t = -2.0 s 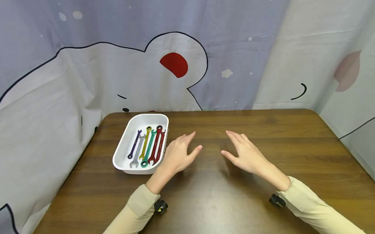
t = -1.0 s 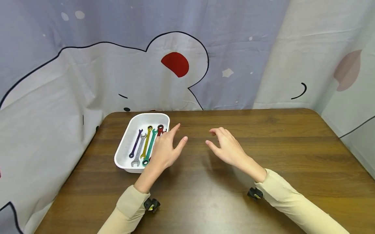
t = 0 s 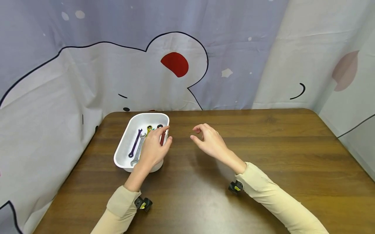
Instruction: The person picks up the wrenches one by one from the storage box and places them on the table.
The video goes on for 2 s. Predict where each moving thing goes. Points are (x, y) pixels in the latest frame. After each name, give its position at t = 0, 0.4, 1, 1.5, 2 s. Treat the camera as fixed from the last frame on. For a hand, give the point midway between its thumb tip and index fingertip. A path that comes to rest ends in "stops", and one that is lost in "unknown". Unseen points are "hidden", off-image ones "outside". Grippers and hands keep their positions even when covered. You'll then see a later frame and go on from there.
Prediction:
left hand: (169, 131) (165, 129) (158, 127) (151, 127) (142, 126)
right hand: (190, 133) (183, 134) (175, 132) (171, 131) (171, 131)

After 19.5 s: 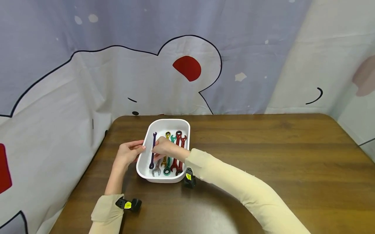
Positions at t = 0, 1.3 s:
purple wrench: (153, 151) (160, 147)
right hand: (152, 151) (159, 145)

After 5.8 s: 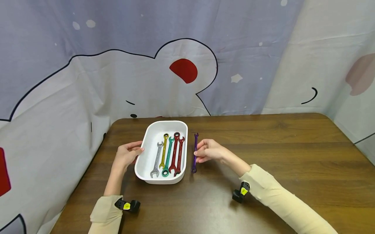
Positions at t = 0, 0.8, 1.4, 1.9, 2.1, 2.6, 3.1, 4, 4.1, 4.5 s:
purple wrench: (195, 153) (195, 156) (196, 159) (195, 160) stops

